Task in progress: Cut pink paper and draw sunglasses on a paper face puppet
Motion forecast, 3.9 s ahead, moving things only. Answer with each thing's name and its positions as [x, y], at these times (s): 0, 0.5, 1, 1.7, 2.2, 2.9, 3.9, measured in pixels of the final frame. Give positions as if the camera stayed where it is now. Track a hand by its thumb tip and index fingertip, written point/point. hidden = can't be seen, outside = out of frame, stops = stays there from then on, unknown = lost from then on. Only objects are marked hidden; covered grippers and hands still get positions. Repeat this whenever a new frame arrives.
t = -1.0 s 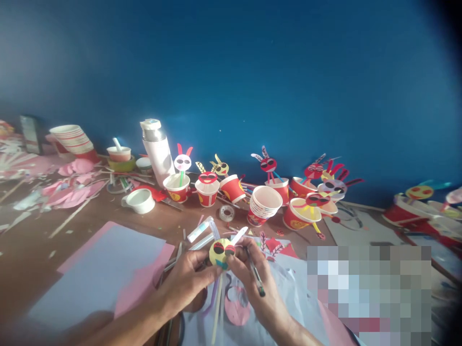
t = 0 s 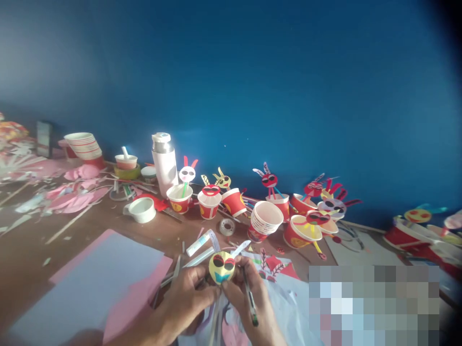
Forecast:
yellow paper face puppet on a stick: [222, 267] [230, 257] [223, 265] [222, 267] [211, 265] [214, 274] [221, 283]
black pen: [250, 298] [258, 287] [251, 295] [251, 299] [255, 299] [265, 304] [247, 304]
left hand: [225, 288]/[229, 276] [197, 245]/[204, 256] [188, 244]/[190, 250] [224, 288]/[218, 295] [214, 288]/[210, 294] [208, 296]/[209, 306] [224, 310]/[220, 320]
right hand: [225, 276]/[230, 270] [234, 268]/[237, 263] [229, 275]/[231, 271] [226, 274]/[230, 270] [234, 273]/[234, 273] [240, 271]/[239, 267] [221, 286]/[229, 272]

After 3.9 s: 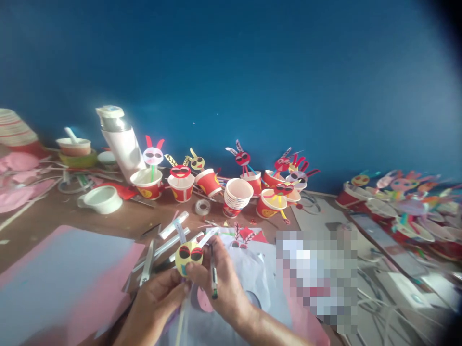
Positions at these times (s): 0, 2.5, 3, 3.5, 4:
yellow paper face puppet on a stick: [189, 259] [131, 245] stops
black pen: [214, 272] hidden hidden hidden [235, 289]
pink paper scrap: [56, 324] [56, 324] outside hidden [186, 299]
left hand: [195, 281]/[194, 290] [70, 327]/[74, 308] [64, 312]/[53, 324] [132, 293]/[131, 264] [177, 261]/[173, 261]

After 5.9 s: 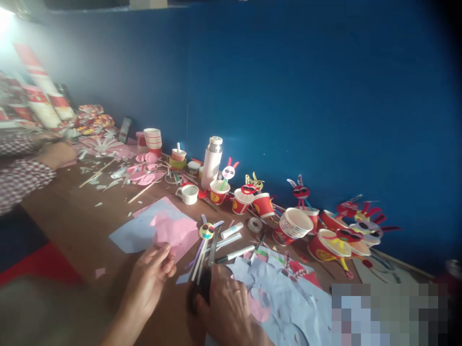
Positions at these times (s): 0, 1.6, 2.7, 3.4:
pink paper scrap: [173, 232] [288, 205] [287, 205] [287, 209]
black-handled scissors: [207, 271] [292, 242] [289, 241] [289, 245]
left hand: [175, 245]/[168, 250] [286, 210]/[280, 216] [280, 212]/[278, 218] [277, 214]/[277, 220]
right hand: [206, 296]/[210, 274] [295, 268]/[271, 252] [284, 264]/[272, 257] [282, 267]/[272, 259]

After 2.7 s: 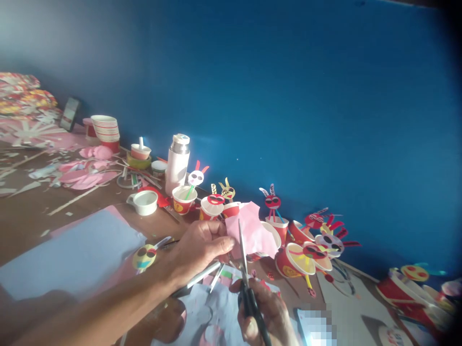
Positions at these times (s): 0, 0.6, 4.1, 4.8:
pink paper scrap: [251, 232] [252, 235] [253, 257] [252, 259]
black-handled scissors: [247, 287] [246, 293] [244, 297] [241, 304]
left hand: [239, 246]/[237, 251] [237, 247]/[236, 254] [224, 256]/[220, 265] [223, 261]/[226, 267]
right hand: [239, 318]/[231, 295] [236, 321]/[231, 297] [243, 318]/[232, 307] outside/[234, 308]

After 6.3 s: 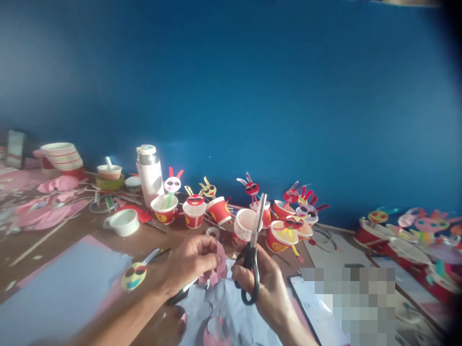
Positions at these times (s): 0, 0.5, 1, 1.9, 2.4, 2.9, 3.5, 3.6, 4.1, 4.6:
pink paper scrap: [215, 269] [210, 265] [205, 261] [205, 261] [205, 261] [205, 261] [201, 258] [201, 259] [207, 261] [213, 263]
black-handled scissors: [252, 250] [247, 260] [231, 276] [165, 329] outside stops
small pink paper cutout: [219, 253] [226, 259] [199, 243] [159, 271] [163, 281] [164, 280] [161, 275] [160, 275] [170, 271] [193, 266]
left hand: [224, 259]/[221, 263] [231, 263]/[228, 268] [205, 254]/[202, 261] [162, 271]/[161, 286] [167, 278]/[166, 295] [168, 278]/[165, 293] [168, 273]/[170, 283] [168, 272]/[169, 283] [176, 273]/[175, 285] [197, 272]/[192, 277]
right hand: [233, 267]/[236, 255] [227, 275]/[232, 257] [226, 284]/[225, 260] unknown

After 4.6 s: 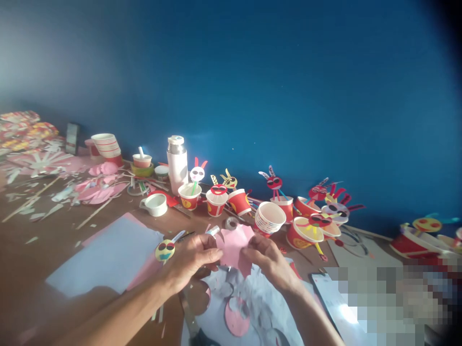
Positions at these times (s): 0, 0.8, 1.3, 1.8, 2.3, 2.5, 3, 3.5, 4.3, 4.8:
small pink paper cutout: [219, 246] [224, 245] [227, 252] [227, 251] [225, 254] [224, 254] hidden hidden hidden hidden
left hand: [223, 252]/[217, 256] [228, 259]/[221, 256] [226, 253]/[223, 261] [225, 259]/[224, 261] [222, 257]/[222, 265] [224, 258]/[221, 268] [225, 263]/[219, 271] [224, 265]/[218, 270] [223, 263]/[217, 270] [218, 263]/[216, 267]
right hand: [242, 250]/[246, 254] [227, 257]/[233, 262] [231, 251]/[235, 258] [232, 252]/[235, 261] [231, 254]/[235, 266] [229, 254]/[233, 266] [227, 255]/[230, 267] [227, 257]/[233, 266] [226, 257]/[231, 267] [222, 260]/[222, 266]

